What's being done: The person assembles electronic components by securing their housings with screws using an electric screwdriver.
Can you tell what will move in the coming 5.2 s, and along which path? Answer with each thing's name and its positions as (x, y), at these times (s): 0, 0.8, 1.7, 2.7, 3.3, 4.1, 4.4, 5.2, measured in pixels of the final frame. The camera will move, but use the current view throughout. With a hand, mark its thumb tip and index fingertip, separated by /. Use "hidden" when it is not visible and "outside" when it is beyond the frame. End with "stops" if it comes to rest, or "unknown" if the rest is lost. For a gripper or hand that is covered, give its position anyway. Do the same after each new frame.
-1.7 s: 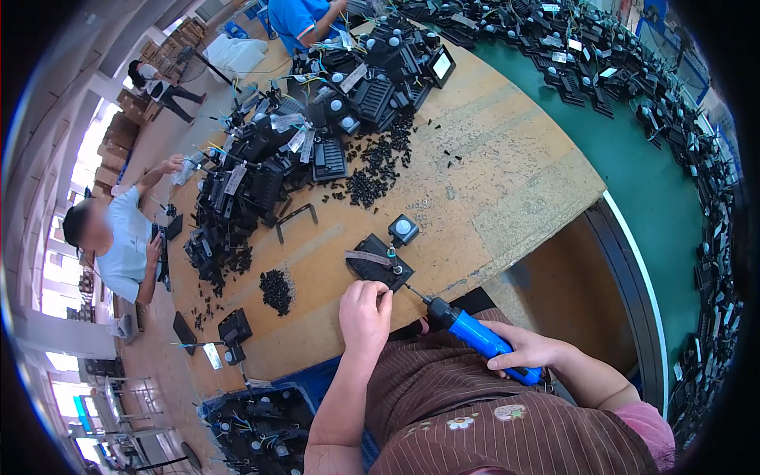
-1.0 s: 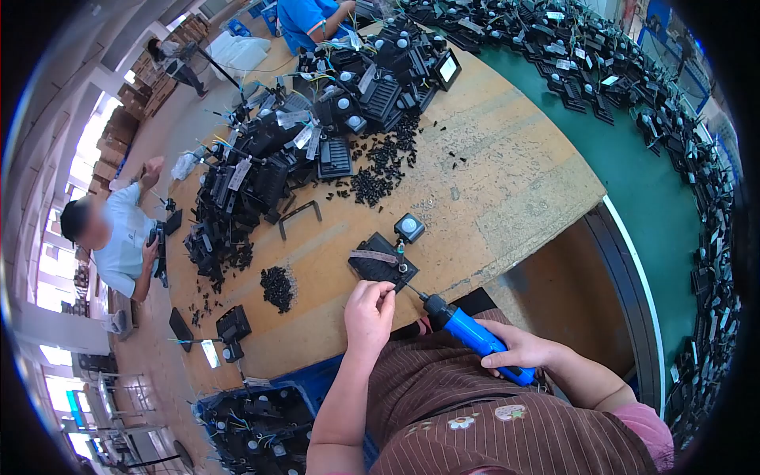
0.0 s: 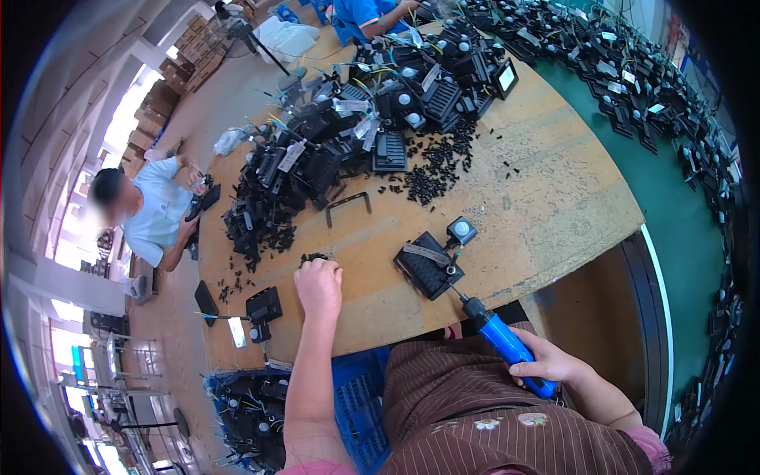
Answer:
left hand: (339, 272)/(335, 267) (427, 284)/(427, 280) (433, 283)/(433, 279) (441, 290)/(439, 280) (445, 295)/(448, 285) (454, 291)/(456, 279) (450, 291)/(451, 278) (442, 259)/(444, 241)

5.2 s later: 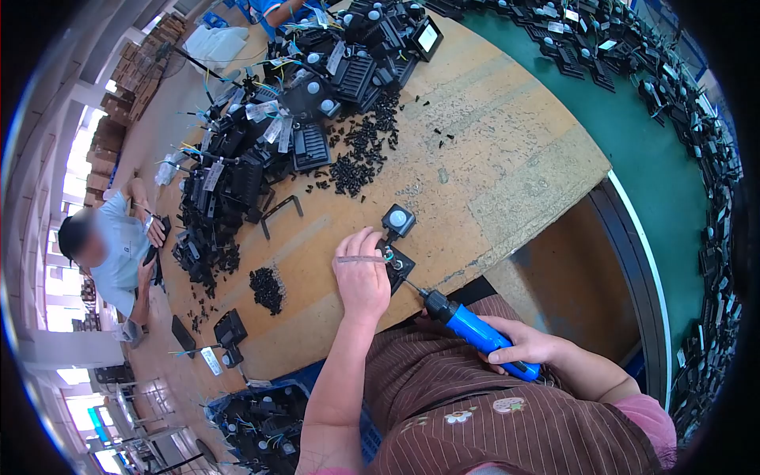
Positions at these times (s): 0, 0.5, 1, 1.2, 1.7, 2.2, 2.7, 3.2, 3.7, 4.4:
blue electric screwdriver: (476, 331) (472, 330) (471, 324) (472, 325) (495, 320) (493, 320) (491, 320) (485, 320) (487, 320) (472, 364)
black floodlight with motion sensor: (385, 262) (386, 262) (384, 261) (383, 259) (366, 250) (356, 272) stops
left hand: (379, 254)/(378, 233) (377, 253)/(377, 233) (375, 251)/(376, 232) (375, 250)/(375, 231) (395, 267)/(388, 267) (328, 289)/(328, 277) (257, 270)/(253, 267) (262, 268)/(260, 267) (248, 269)/(245, 267) (353, 327)/(358, 320)
right hand: (487, 362)/(466, 323) (482, 359)/(463, 321) (486, 345)/(460, 323) (483, 349)/(462, 318) (502, 358)/(492, 310) (498, 355)/(491, 305) (494, 355)/(488, 303) (488, 354)/(484, 305) (490, 356)/(484, 311) (492, 404)/(464, 346)

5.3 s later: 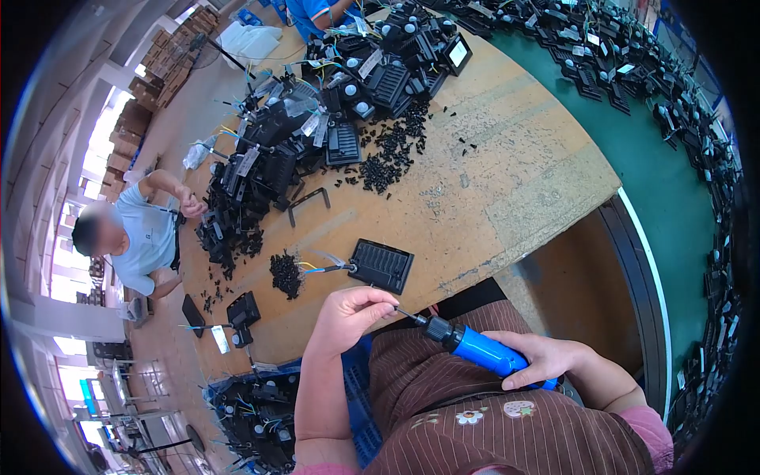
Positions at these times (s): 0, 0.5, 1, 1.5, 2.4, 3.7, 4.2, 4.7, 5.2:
blue electric screwdriver: (486, 353) (495, 332) (482, 324) stops
small black screw: (395, 308) (420, 281) (410, 282) hidden hidden hidden hidden hidden hidden
left hand: (389, 306)/(394, 303) (393, 290)/(394, 271) (398, 284)/(402, 271) (400, 285)/(408, 269) (292, 255)/(288, 252) (289, 267)/(287, 263) (288, 266)/(288, 269) (329, 293)/(327, 291) (401, 268)/(399, 268)
right hand: (500, 391)/(477, 335) (505, 368)/(488, 322) (491, 354)/(476, 312) (489, 357)/(472, 315) (491, 352)/(470, 316) stops

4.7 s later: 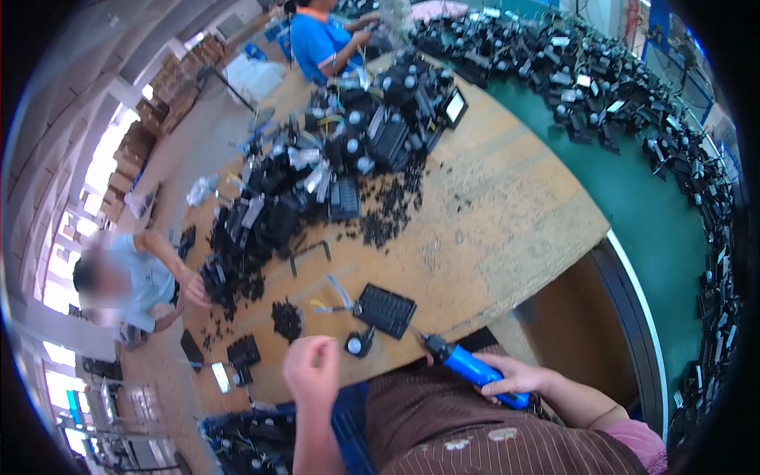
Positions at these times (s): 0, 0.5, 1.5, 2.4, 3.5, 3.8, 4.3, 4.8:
blue electric screwdriver: (473, 369) (472, 368) (488, 364) (494, 363) (490, 365) (486, 367) (480, 374) (483, 375)
left hand: (331, 343)/(329, 342) (398, 320)/(396, 320) (388, 312)/(388, 312) (414, 317)/(415, 316) (421, 313)/(421, 307) (408, 315)/(410, 309) (402, 319)/(406, 317) (408, 321)/(414, 318)
right hand: (481, 394)/(463, 360) (481, 393)/(463, 358) (494, 389)/(480, 352) (499, 388)/(486, 352) (495, 392)/(485, 353) (493, 397)/(480, 355) (489, 406)/(474, 361) (491, 406)/(476, 361)

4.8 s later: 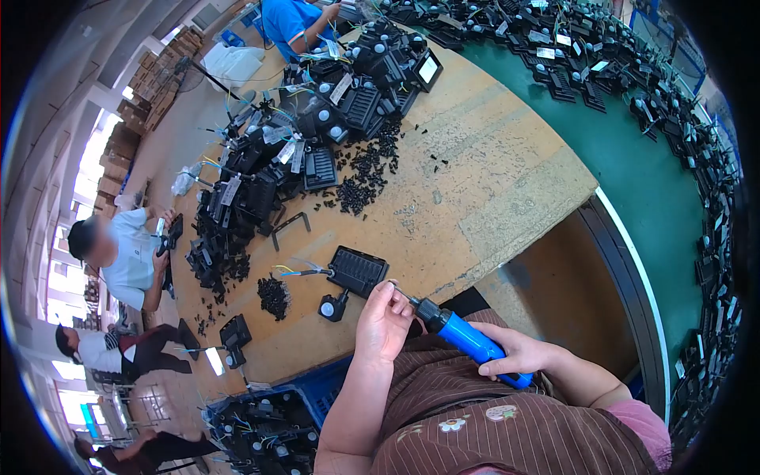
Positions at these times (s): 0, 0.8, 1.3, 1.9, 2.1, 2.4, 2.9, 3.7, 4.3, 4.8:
blue electric screwdriver: (469, 340) (474, 342) (471, 342) (463, 334) (458, 332) (455, 329) stops
left hand: (386, 285)/(392, 282) (393, 287)/(398, 282) (388, 284)/(394, 285) (354, 305)/(353, 288) (352, 306)/(352, 289) (349, 303)/(348, 283) (351, 305)/(345, 282) (343, 297)/(340, 276) (298, 308)/(284, 296) (329, 306)/(325, 294)
right hand: (479, 373)/(462, 326) (488, 374)/(463, 332) (480, 376)/(463, 326) (472, 363)/(455, 323) (466, 361)/(450, 322) (463, 357)/(446, 318) (461, 355)/(443, 318) stops

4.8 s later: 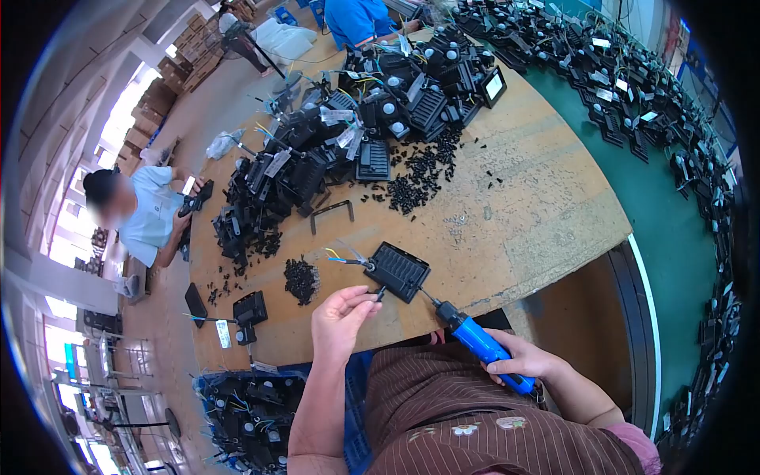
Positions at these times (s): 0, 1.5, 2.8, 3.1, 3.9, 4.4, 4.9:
left hand: (368, 301)/(365, 288) (411, 279)/(408, 271) (410, 283)/(412, 267) (411, 284)/(416, 268) (410, 285)/(419, 265) (405, 294)/(423, 270) (403, 301)/(422, 270)

